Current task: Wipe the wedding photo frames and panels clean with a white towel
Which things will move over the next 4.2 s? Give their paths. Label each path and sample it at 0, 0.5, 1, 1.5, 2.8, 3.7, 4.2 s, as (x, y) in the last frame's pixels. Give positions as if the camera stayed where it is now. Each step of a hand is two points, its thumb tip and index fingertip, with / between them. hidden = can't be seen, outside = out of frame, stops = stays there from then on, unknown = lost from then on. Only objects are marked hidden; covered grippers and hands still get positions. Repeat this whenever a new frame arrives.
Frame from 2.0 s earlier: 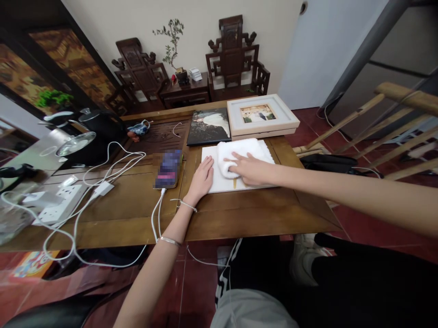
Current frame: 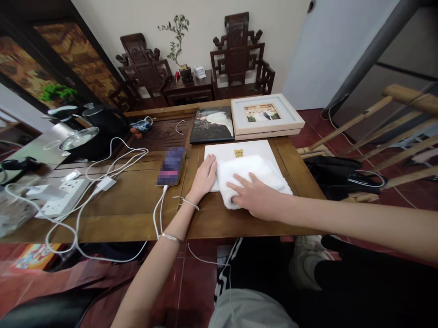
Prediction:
white folded towel: (249, 179) (238, 148) (240, 146) (267, 156) (277, 171) (265, 146) (276, 176)
right hand: (246, 203)/(234, 201) (231, 157)/(222, 158) (240, 147)/(232, 151) (281, 170)/(274, 172) (294, 188)/(285, 194) (270, 157)/(264, 157) (293, 194)/(285, 199)

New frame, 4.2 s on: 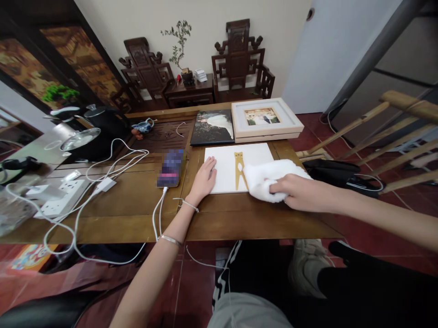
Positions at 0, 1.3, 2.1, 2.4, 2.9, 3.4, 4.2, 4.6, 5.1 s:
white folded towel: (275, 179) (252, 168) (242, 154) (243, 157) (248, 186) (241, 155) (244, 178) (236, 151) (237, 151)
right hand: (292, 197)/(284, 202) (252, 184)/(236, 186) (244, 168)/(232, 170) (241, 170)/(230, 172) (251, 207)/(238, 212) (237, 168)/(224, 167) (248, 194)/(238, 200) (234, 161)/(225, 164) (234, 150)/(229, 154)

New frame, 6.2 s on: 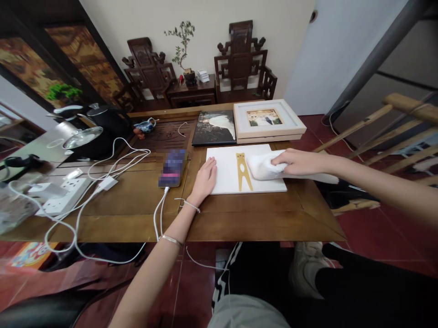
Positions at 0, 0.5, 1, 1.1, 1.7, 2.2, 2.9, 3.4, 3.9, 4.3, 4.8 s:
white folded towel: (279, 165) (267, 149) (277, 183) (273, 182) (249, 155) (251, 182) (244, 156) (248, 182) (237, 155) (240, 185) (240, 153)
right hand: (287, 171)/(287, 170) (269, 156)/(263, 159) (296, 199)/(286, 206) (298, 196)/(288, 201) (250, 174)/(229, 168) (258, 204)/(234, 204) (246, 170)/(229, 169) (251, 201)/(229, 199) (227, 173)/(217, 170) (234, 207)/(221, 205) (235, 164)/(225, 164)

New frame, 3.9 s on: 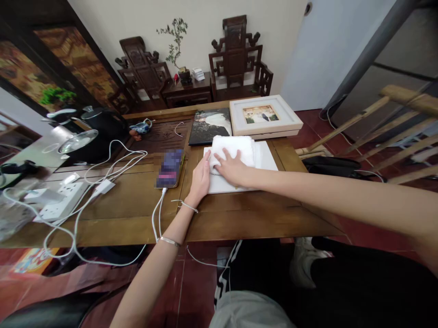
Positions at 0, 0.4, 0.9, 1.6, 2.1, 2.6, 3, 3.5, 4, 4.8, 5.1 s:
white folded towel: (234, 153) (238, 183) (237, 151) (260, 144) (269, 169) (267, 157) (265, 148) (279, 183) (266, 155) (254, 185) (249, 167)
left hand: (208, 161)/(212, 152) (205, 159)/(210, 152) (215, 168)/(219, 160) stops
right hand: (225, 172)/(214, 169) (233, 205)/(219, 204) (233, 162)/(222, 163) (256, 140)/(248, 146) (287, 182)/(275, 187) unknown

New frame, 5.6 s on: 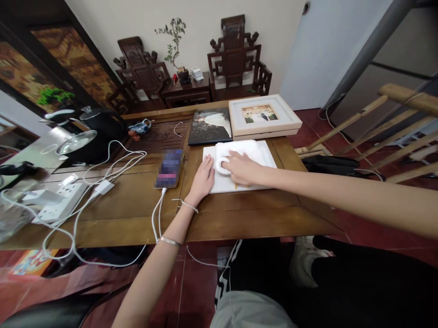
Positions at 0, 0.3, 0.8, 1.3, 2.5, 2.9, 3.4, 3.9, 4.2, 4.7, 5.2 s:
white folded towel: (240, 158) (246, 182) (240, 163) (230, 169) hidden (256, 145) (274, 164) (270, 156) (264, 145) (270, 164) (268, 173)
left hand: (213, 169)/(216, 158) (213, 170)/(216, 159) (215, 169)/(217, 159) (200, 159)/(205, 149) (213, 169)/(216, 160) stops
right hand: (235, 170)/(223, 171) (244, 201)/(229, 200) (237, 175)/(226, 175) (227, 181)/(217, 184) unknown

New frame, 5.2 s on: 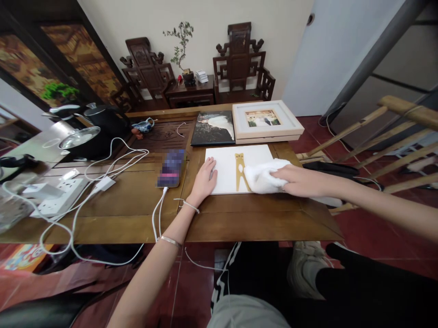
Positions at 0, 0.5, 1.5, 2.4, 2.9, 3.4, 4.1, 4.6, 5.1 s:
white folded towel: (270, 177) (247, 155) (243, 156) (247, 163) (225, 151) (275, 151) (268, 168) (247, 155) (252, 189)
right hand: (284, 186)/(279, 188) (254, 173)/(233, 168) (246, 171)/(225, 169) (251, 177)/(234, 177) (219, 156)/(210, 157) (280, 150)/(268, 152) (276, 185)/(256, 179) (246, 171)/(229, 168) (251, 213)/(232, 208)

